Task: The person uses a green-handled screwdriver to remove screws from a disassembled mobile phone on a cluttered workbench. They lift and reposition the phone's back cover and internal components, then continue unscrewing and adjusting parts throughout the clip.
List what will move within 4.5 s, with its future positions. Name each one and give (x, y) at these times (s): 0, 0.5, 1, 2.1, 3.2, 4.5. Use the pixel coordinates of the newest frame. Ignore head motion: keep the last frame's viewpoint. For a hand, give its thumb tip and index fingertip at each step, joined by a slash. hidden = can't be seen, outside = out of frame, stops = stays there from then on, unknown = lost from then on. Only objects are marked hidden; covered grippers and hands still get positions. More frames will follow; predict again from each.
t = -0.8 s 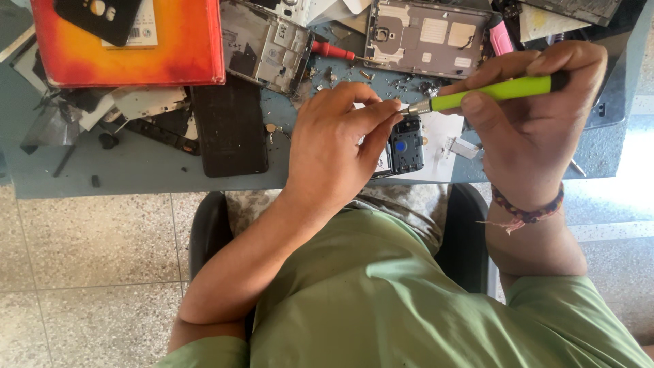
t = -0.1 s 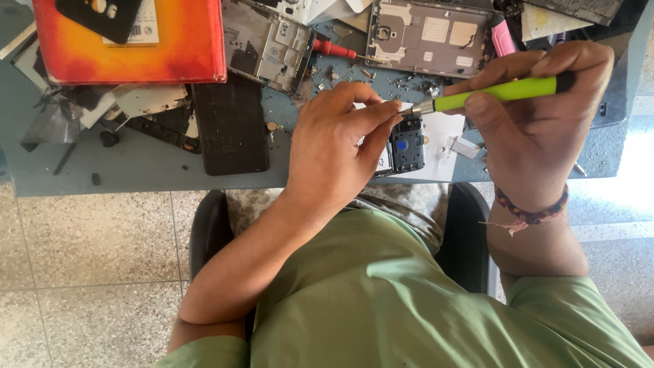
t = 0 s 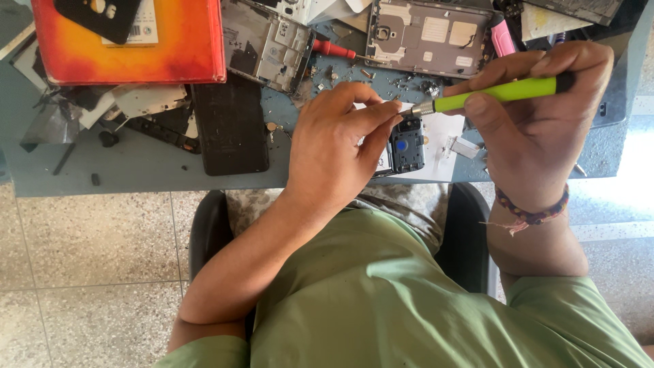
green-handled screwdriver: (493, 94) (495, 98) (464, 106) (452, 120) (428, 135) (435, 129)
left hand: (396, 119)/(399, 105) (397, 124)/(394, 97) (399, 170)/(398, 143) stops
right hand: (471, 98)/(537, 80) (477, 107)/(535, 86) (445, 111)/(492, 89) (432, 128)/(467, 107) (413, 142)/(431, 125) (436, 147)/(434, 123)

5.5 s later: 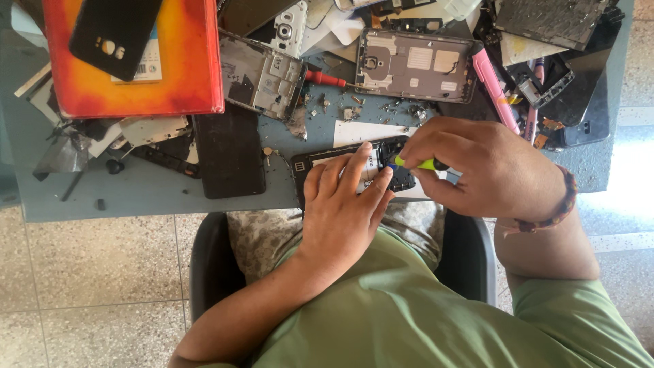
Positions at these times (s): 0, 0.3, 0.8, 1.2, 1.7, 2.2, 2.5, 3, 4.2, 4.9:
green-handled screwdriver: (419, 163) (420, 156) (418, 158) (418, 158) (421, 157) (422, 157) (430, 156) (455, 90) hidden hidden
right hand: (419, 178)/(412, 159) (404, 164)/(416, 147) (414, 175)/(420, 155) (408, 171)/(420, 152) (419, 174)/(424, 155) (413, 169)/(420, 152) (418, 165)/(431, 140) (447, 93)/(475, 77) (418, 86)/(416, 63) (407, 84)/(410, 76)

